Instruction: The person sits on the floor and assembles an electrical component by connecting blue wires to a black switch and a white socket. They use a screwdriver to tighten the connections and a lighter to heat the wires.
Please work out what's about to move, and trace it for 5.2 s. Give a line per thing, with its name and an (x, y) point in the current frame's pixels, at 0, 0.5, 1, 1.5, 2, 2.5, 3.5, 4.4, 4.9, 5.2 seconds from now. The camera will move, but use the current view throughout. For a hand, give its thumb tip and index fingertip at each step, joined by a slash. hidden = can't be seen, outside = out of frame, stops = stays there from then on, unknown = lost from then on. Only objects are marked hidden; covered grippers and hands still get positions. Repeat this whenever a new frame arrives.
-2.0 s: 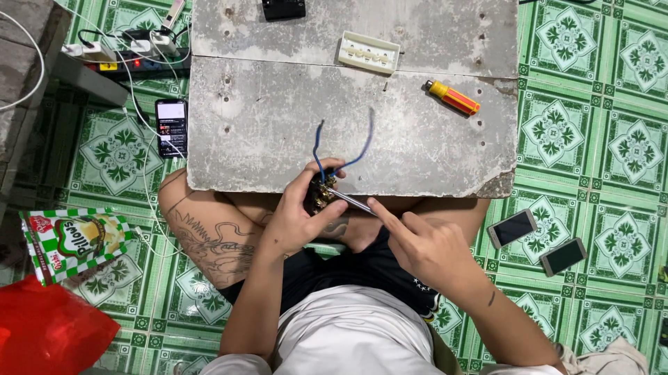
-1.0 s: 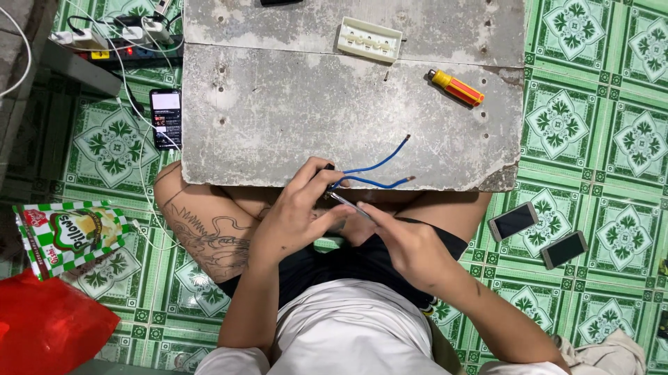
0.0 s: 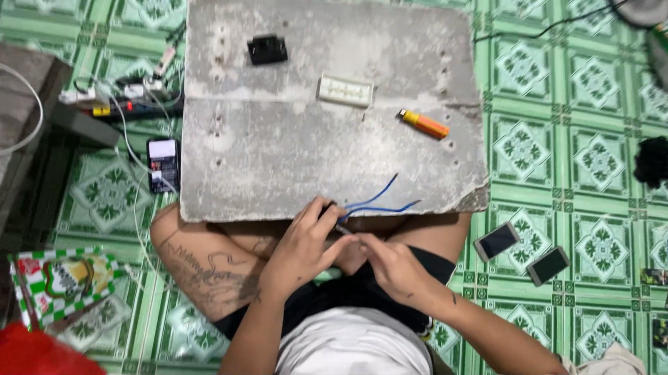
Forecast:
black socket base with blue wires: (331, 213) (331, 213) (331, 213) (309, 212) (308, 217) (316, 213) (245, 174) (299, 165) (303, 144) (303, 144)
metal screwdriver shaft: (348, 231) (347, 235) (347, 234) (363, 231) (407, 186) (404, 183) (401, 178) (419, 151) stops
yellow and red screwdriver handle: (424, 124) (424, 124) (424, 124) (424, 124) (424, 124) (424, 124) (424, 124) (432, 121) (483, 105) (482, 103)
left hand: (352, 236)/(346, 214) (354, 241)/(347, 218) (352, 240)/(346, 218) (335, 220)/(323, 201) (311, 209)/(305, 183) (311, 202)/(311, 178) (247, 163)/(217, 151) (296, 154)/(285, 137) (320, 127)/(318, 96) (338, 94)/(345, 62)
right hand: (365, 251)/(352, 238) (365, 251)/(350, 253) (365, 248)/(346, 243) (378, 246)/(359, 236) (419, 205)/(411, 188) (419, 200)/(410, 186) (418, 198)/(408, 182) (439, 144)/(445, 127) (480, 119)/(474, 116) (484, 115)/(474, 114)

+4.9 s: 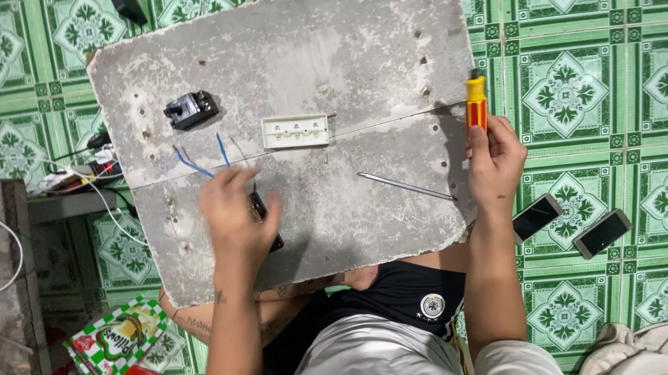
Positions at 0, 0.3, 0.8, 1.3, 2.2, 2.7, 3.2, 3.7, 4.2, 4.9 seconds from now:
black socket base with blue wires: (265, 221) (265, 221) (265, 221) (265, 221) (265, 221) (265, 221) (265, 221) (265, 221) (265, 221) (248, 210)
yellow and red screwdriver handle: (476, 108) (474, 107) (454, 115) (424, 162) hidden hidden (423, 155) stops
white socket cover: (295, 130) (290, 125) (285, 155) (298, 152) (298, 152) (298, 152) (298, 152) (298, 152) (298, 152) (301, 146)
worn grey low table: (292, 144) (292, 144) (292, 144) (292, 144) (350, 155) (289, 184) (309, 141) (309, 126) (305, 148) (293, 135)
left hand: (271, 194)/(252, 171) (283, 146)/(278, 108) (290, 174)/(267, 139) (179, 286)/(163, 274) unknown
right hand: (476, 124)/(470, 116) (481, 121)/(469, 116) (460, 128)/(453, 121) (429, 170)/(431, 155) (453, 113)/(459, 117) (460, 130)/(473, 119) (446, 184)/(474, 150) (439, 172)/(471, 141) (448, 188)/(466, 164) (339, 156)/(316, 124)

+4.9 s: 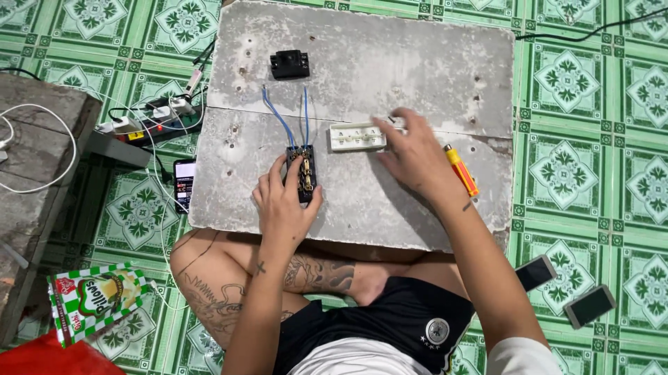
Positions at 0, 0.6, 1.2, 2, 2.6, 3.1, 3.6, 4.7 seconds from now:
black socket base with blue wires: (303, 173) (327, 160) (326, 103) (365, 107) (369, 107) (367, 106) (369, 106) (362, 107)
white socket cover: (359, 136) (421, 77) (451, 71) (451, 113) stops
left hand: (319, 189)/(301, 159) (328, 184)/(325, 141) (340, 120)/(329, 79) (379, 119)/(377, 86) (384, 118)/(386, 92) (383, 113)/(384, 89) (388, 120)/(390, 96) (378, 118)/(386, 96)
right hand: (387, 155)/(379, 121) (411, 91)/(426, 48) (426, 89)/(436, 54) (410, 96)/(407, 72) (402, 92)/(404, 82) (400, 90)/(404, 83) (400, 91)/(403, 85) (386, 103)/(392, 98)

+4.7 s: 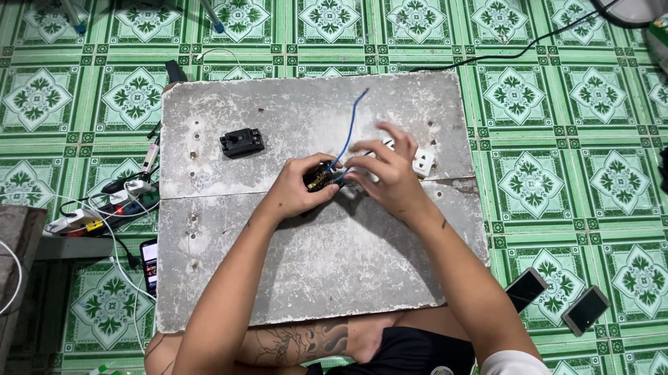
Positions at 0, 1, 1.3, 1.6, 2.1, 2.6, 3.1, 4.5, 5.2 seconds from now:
black socket base with blue wires: (320, 177) (323, 183) (321, 181) (320, 180) (318, 174) (320, 173) (322, 167) (322, 193) (321, 197)
left hand: (338, 186)/(341, 164) (339, 185)/(347, 157) (336, 183)/(343, 155) (334, 180)/(341, 154) (331, 170)/(334, 150) (335, 169)/(335, 147) (340, 176)/(339, 153) (336, 180)/(346, 169) (337, 171)/(337, 182)
right hand: (343, 170)/(348, 164) (343, 168)/(340, 166) (342, 172)/(337, 168) (342, 178)/(335, 176) (344, 172)/(335, 170) (352, 167)/(346, 166) (360, 162)/(356, 164) (349, 180)/(346, 182) (347, 176)/(343, 179)

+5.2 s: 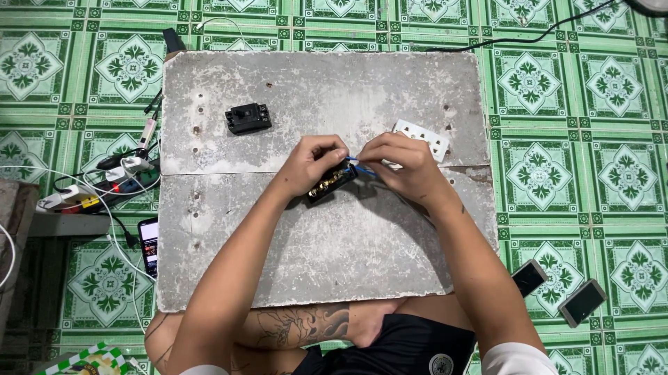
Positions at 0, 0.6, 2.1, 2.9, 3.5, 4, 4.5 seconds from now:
black socket base with blue wires: (332, 181) (336, 189) (342, 170) (349, 179) stops
left hand: (350, 154)/(349, 166) (351, 162)/(351, 175) (351, 162)/(351, 164) (355, 175)/(367, 165) (348, 174)/(361, 153) (347, 172)/(356, 157) (351, 177)/(360, 161)

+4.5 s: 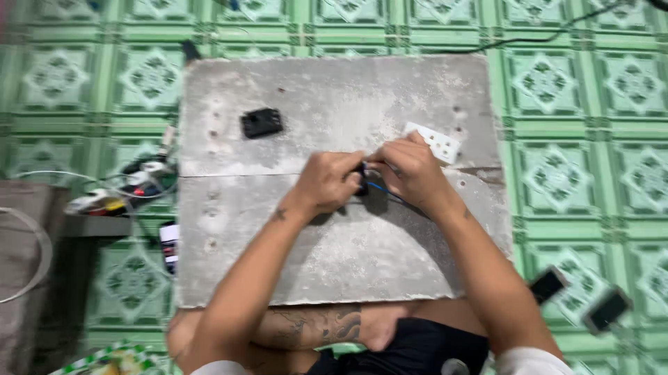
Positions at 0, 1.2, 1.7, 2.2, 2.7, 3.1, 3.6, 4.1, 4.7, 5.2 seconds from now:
black socket base with blue wires: (359, 178) (318, 267) (309, 273) (331, 249) (306, 261) (303, 271) (313, 270) (324, 264) (332, 264) (354, 261)
white socket cover: (434, 143) (434, 143) (423, 141) (411, 138) (335, 236) (310, 246) (320, 241) (325, 241) (328, 244) (350, 241)
left hand: (361, 180)/(370, 163) (322, 264)/(310, 250) (319, 285)/(305, 257) (335, 263)/(330, 232) (315, 280)/(288, 229) (306, 278)/(287, 238) (309, 274)/(298, 242) (312, 273)/(303, 241) (317, 273)/(309, 245) (339, 272)/(333, 243)
right hand: (368, 163)/(375, 165) (375, 161)/(377, 157) (398, 145)/(399, 133) (416, 163)/(417, 133) (343, 258)/(321, 240) (319, 261)/(295, 246) (337, 258)/(313, 240) (337, 263)/(321, 242) (368, 195)/(368, 189) (382, 183)/(379, 180)

